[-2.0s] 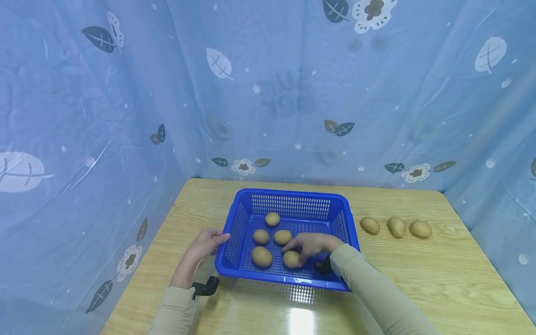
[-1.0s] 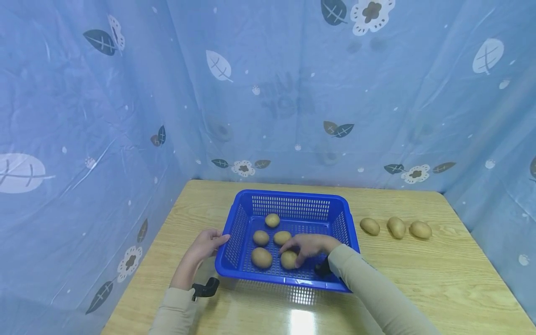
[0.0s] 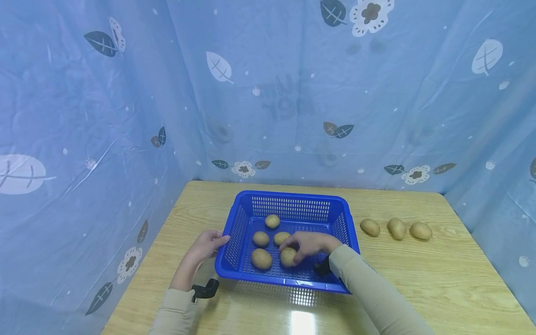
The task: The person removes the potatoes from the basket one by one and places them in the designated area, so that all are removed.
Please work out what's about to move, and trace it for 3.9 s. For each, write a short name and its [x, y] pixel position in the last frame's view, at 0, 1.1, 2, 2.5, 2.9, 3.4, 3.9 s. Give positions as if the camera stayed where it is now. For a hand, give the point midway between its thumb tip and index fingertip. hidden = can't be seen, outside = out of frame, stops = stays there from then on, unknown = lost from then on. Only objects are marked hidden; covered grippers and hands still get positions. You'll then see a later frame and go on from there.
yellow-brown potato: [289, 257] [287, 230] [294, 212] [304, 201] [311, 196] [322, 190] [345, 184]
right hand: [288, 260] [286, 230] [292, 211] [304, 200] [311, 194] [325, 186] [347, 182]

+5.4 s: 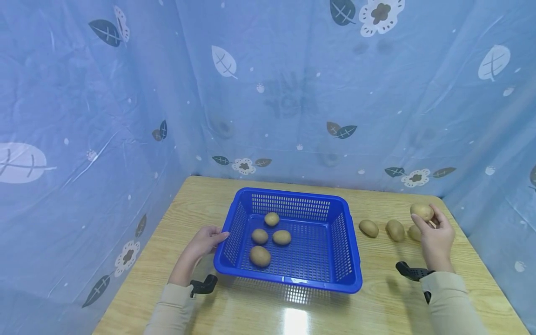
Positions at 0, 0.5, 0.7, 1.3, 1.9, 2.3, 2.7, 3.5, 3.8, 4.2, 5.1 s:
yellow-brown potato: [422, 212] [437, 224] [442, 228] [447, 240] stops
right hand: [428, 209] [443, 223] [448, 227] [451, 237] [443, 239] [445, 245] [449, 239] [459, 239] [459, 228] [436, 209] [380, 193]

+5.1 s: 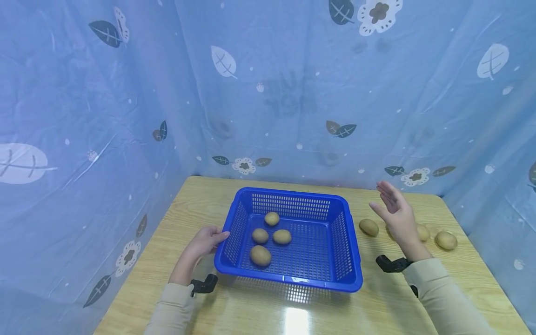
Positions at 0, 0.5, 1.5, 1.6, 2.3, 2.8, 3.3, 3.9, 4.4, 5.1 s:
yellow-brown potato: [282, 236] [282, 236] [282, 236] [282, 236] [282, 236] [282, 236] [281, 235] [283, 235] [284, 220] [295, 199]
right hand: [380, 192] [355, 186] [302, 180] [298, 182] [284, 207] [283, 227] [282, 237] [282, 238] [283, 223] [294, 200]

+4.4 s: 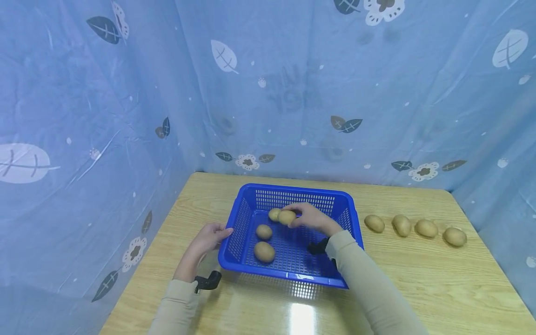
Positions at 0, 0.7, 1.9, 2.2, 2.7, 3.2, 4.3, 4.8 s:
yellow-brown potato: [287, 218] [298, 196] [380, 191] [386, 203] [389, 232] [378, 245] stops
right hand: [286, 220] [298, 197] [380, 188] [388, 200] [391, 228] [380, 241] stops

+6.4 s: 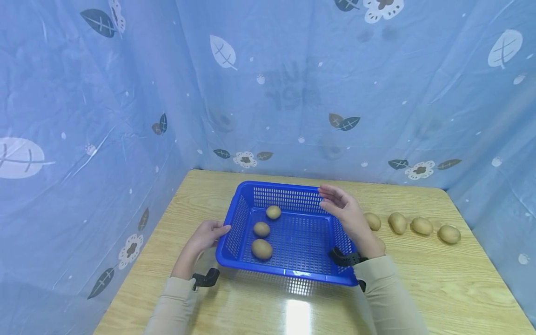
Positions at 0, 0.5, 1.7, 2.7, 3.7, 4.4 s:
right hand: [323, 195] [296, 192] [281, 211] [275, 214] [275, 214] [276, 203]

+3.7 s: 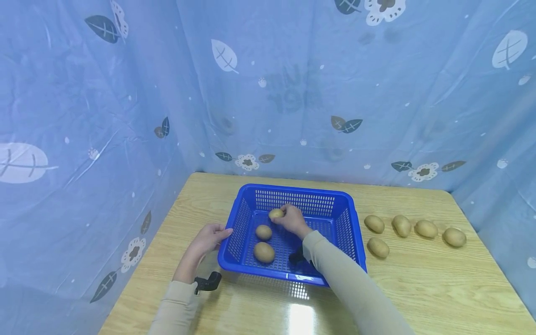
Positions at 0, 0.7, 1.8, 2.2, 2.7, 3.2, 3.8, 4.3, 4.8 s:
pale yellow potato: [276, 215] [277, 205] [284, 188] [298, 186] [326, 183] [373, 194] [418, 233] [413, 246] [408, 249]
right hand: [278, 217] [279, 206] [285, 187] [300, 184] [329, 183] [377, 194] [421, 234] [417, 245] [413, 249]

